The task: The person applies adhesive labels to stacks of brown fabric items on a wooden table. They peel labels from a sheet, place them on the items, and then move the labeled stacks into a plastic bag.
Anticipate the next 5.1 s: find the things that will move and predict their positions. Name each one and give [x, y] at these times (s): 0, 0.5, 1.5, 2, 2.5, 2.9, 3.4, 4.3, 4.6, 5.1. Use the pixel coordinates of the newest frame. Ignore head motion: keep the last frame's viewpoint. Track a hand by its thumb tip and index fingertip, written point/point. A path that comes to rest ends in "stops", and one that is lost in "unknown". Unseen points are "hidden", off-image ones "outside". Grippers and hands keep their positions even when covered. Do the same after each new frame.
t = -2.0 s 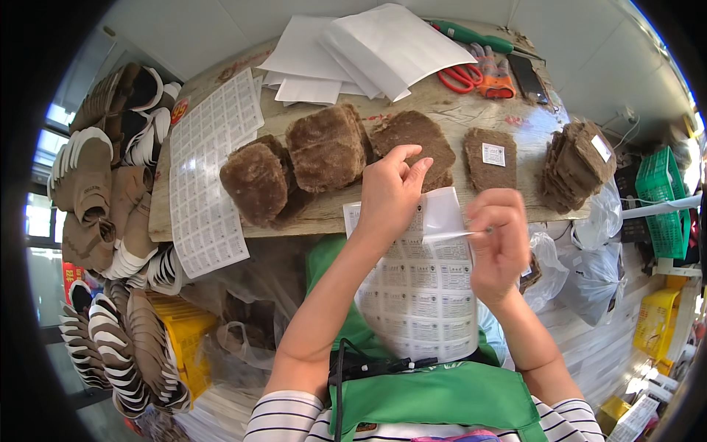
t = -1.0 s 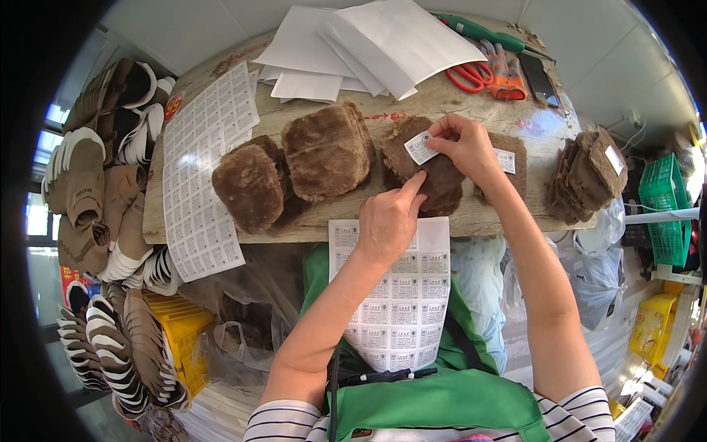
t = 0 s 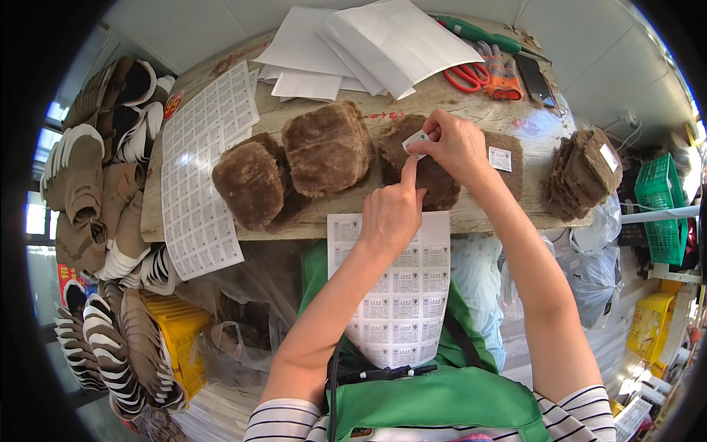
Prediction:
small white label: [416, 144] [420, 145] [506, 145] [510, 161] [510, 161] [510, 161] [510, 161] [510, 161] [510, 161] hidden
brown furry fabric piece: [420, 159] [420, 159] [506, 156] [504, 168] [504, 168] [504, 168] [504, 168] [504, 168] [504, 168] hidden
small white label: hidden hidden hidden hidden hidden [443, 233] [427, 157] [426, 156] [425, 156] [508, 147]
brown furry fabric piece: hidden hidden [424, 164] [424, 164] [424, 164] [424, 164] [424, 164] [424, 164] [423, 163] [507, 159]
left hand: [420, 193]/[414, 158] [420, 195]/[412, 162] [418, 189]/[408, 192] [427, 184]/[402, 196] [424, 193]/[393, 208] [414, 183]/[403, 187] [419, 198]/[417, 190] [418, 197]/[420, 167] [419, 194]/[413, 154] [417, 184]/[404, 184]
right hand: [412, 147]/[431, 133] [419, 146]/[446, 128] [522, 138]/[526, 127] [424, 254]/[424, 233] [429, 232]/[435, 226] [461, 220]/[470, 222] [439, 150]/[443, 149] [433, 153]/[454, 138] [430, 150]/[451, 135] [523, 141]/[539, 123]

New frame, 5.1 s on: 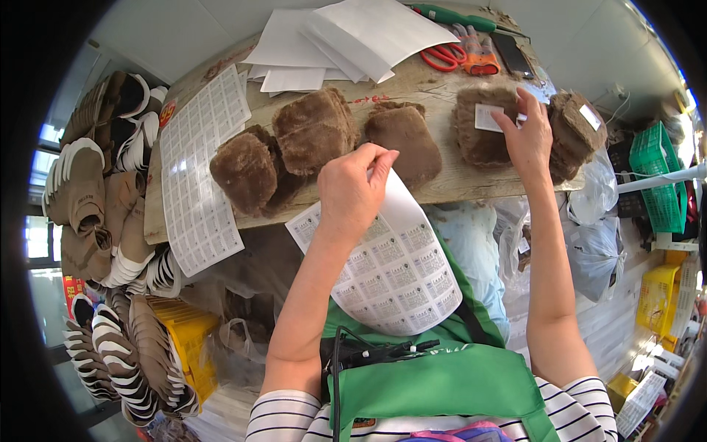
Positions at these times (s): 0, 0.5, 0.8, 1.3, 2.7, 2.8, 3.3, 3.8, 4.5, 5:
sheet of printed labels: [381, 250] [387, 254] [386, 256] [389, 262] [382, 264] stops
small white label: hidden hidden hidden [438, 162] [398, 138] [397, 138] [398, 136] [398, 139] stops
left hand: [399, 155]/[387, 157] [414, 164]/[382, 154] [399, 161]/[376, 167] [394, 170]/[388, 166] [382, 178]/[392, 150] stops
right hand: [501, 108]/[515, 90] [424, 221]/[422, 203] [427, 213]/[426, 205] [449, 159]/[453, 154] [401, 137]/[412, 127] [396, 140]/[412, 123] [403, 135]/[422, 112] [404, 143]/[407, 110] [402, 143]/[408, 121] [407, 139]/[410, 120]

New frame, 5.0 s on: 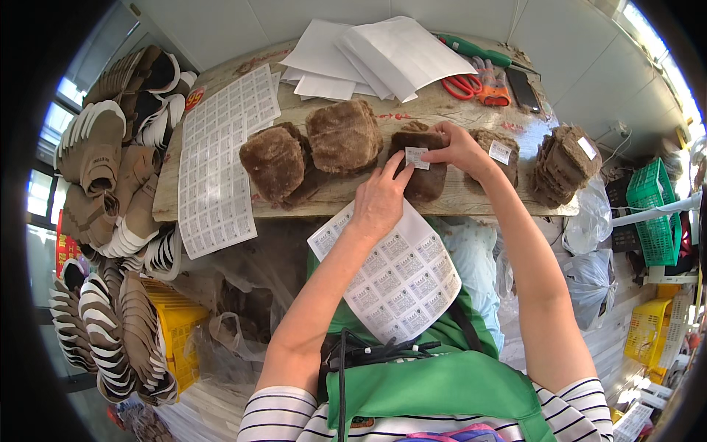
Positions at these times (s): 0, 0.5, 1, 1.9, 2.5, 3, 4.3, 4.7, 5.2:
sheet of printed labels: [390, 266] [389, 267] [377, 267] [376, 262] [379, 264] [380, 266] [380, 266] [382, 266] [406, 278]
small white label: [416, 158] [471, 128] [496, 155] stops
brown furry fabric piece: [419, 166] [472, 142] [492, 161] stops
small white label: hidden hidden hidden [425, 234] [420, 164] [418, 163] [418, 163] [490, 143] [478, 159]
brown furry fabric piece: hidden [416, 164] [416, 164] [416, 164] [416, 164] [416, 164] [418, 167] [487, 151] [477, 167]
left hand: [398, 186]/[409, 168] [396, 186]/[398, 167] [380, 164]/[375, 168] [403, 187]/[399, 179] [411, 200]/[415, 179] [411, 197]/[412, 167] [409, 201]/[407, 170] [405, 190]/[402, 185] [453, 190]/[432, 184]
right hand: [422, 156]/[425, 140] [477, 129]/[477, 122] [416, 254]/[418, 231] [424, 230]/[431, 228] [430, 162]/[435, 159] [425, 164]/[433, 160] [422, 161]/[430, 147] [491, 144]/[495, 131] [483, 158]/[483, 148]

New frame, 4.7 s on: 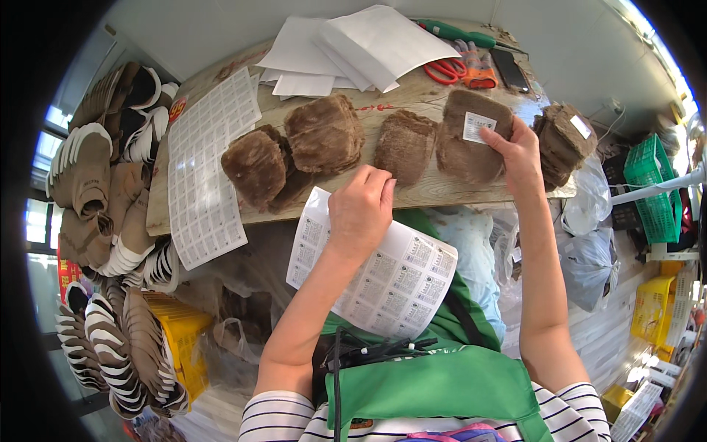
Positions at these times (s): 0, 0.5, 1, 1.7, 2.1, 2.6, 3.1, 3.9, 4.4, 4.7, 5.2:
sheet of printed labels: [373, 263] [397, 275] [397, 275] [397, 275] [373, 254] [364, 260] [356, 245] [366, 249] stops
small white label: [478, 128] [467, 145] [447, 166] [472, 135] [479, 138] stops
brown furry fabric piece: [474, 137] [465, 154] [446, 171] [469, 145] [478, 144] stops
small white label: hidden hidden hidden hidden hidden hidden [444, 183] [409, 154] stops
left hand: [391, 183]/[388, 179] [441, 180]/[419, 175] [435, 183]/[425, 179] [419, 171]/[408, 174] [394, 161]/[381, 171] [398, 183]/[390, 185] [395, 184]/[397, 163] [404, 197]/[403, 166] [403, 196]/[400, 159] stops
right hand: [479, 129]/[482, 114] [471, 144]/[471, 134] [450, 175]/[449, 168] [481, 154]/[479, 148] [413, 249]/[415, 223] [412, 227]/[411, 215] [456, 180]/[461, 177] [418, 150]/[423, 146] [415, 151]/[423, 147] [415, 149]/[424, 148] [414, 151]/[432, 130]

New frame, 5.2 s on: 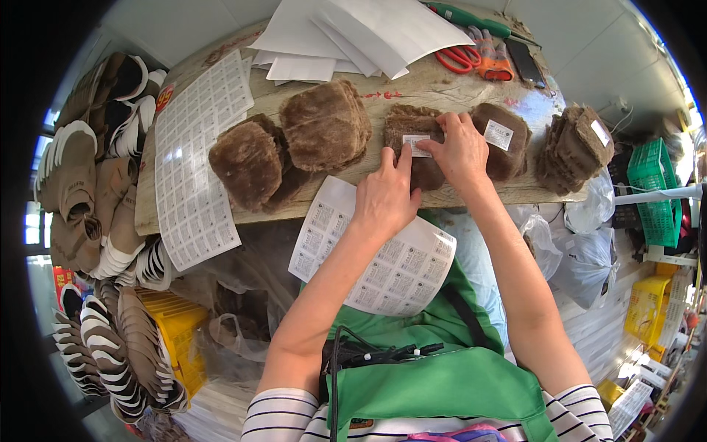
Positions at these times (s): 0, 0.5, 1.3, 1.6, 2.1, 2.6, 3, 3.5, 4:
sheet of printed labels: [372, 248] [372, 248] [359, 249] [362, 264] [355, 250] [362, 250] stops
small white label: [416, 146] [417, 143] [515, 136] stops
brown furry fabric piece: [415, 148] [419, 150] [504, 143] stops
small white label: hidden hidden hidden hidden [456, 186] [419, 146] [420, 144] [420, 146] [451, 126]
brown furry fabric piece: hidden hidden [416, 146] [416, 146] [416, 146] [416, 146] [416, 146] [416, 146] [449, 133]
left hand: [412, 193]/[405, 149] [407, 186]/[398, 171] [408, 180]/[396, 181] [411, 190]/[403, 190] [407, 189]/[404, 177] [413, 189]/[411, 173] [414, 186]/[413, 154] [413, 186]/[411, 157] [410, 186]/[403, 171]
right hand: [423, 144]/[443, 122] [427, 135]/[440, 130] [425, 236]/[420, 218] [427, 224]/[425, 216] [465, 178]/[470, 174] [429, 144]/[433, 135] [429, 143]/[435, 135] [425, 144]/[445, 115] [455, 119]/[468, 111]

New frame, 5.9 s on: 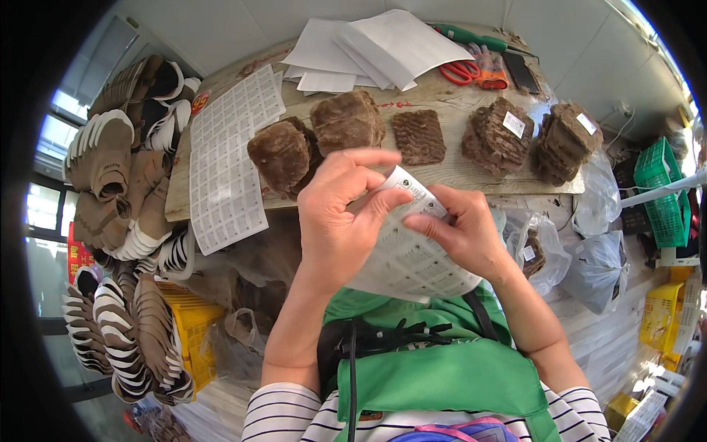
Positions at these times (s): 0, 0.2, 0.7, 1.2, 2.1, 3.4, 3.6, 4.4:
sheet of printed labels: [403, 241] [416, 233] [403, 225] [404, 238] [407, 247] [409, 249] [409, 249] [416, 254]
small white label: hidden hidden [415, 166] [427, 189] [425, 135] [421, 142] [422, 142] [428, 142]
left hand: [411, 195]/[388, 191] [403, 182]/[387, 180] [403, 174]/[394, 172] [394, 156]/[398, 158] [412, 175]/[413, 165] [422, 176]/[413, 153] [421, 176]/[414, 152] [423, 180]/[411, 158]
right hand: [401, 236]/[406, 192] [419, 204]/[417, 193] [432, 172]/[436, 164] [442, 178]/[449, 175] [432, 133]/[438, 132] [423, 147]/[439, 140] [423, 149]/[443, 138] [437, 138]/[442, 141]

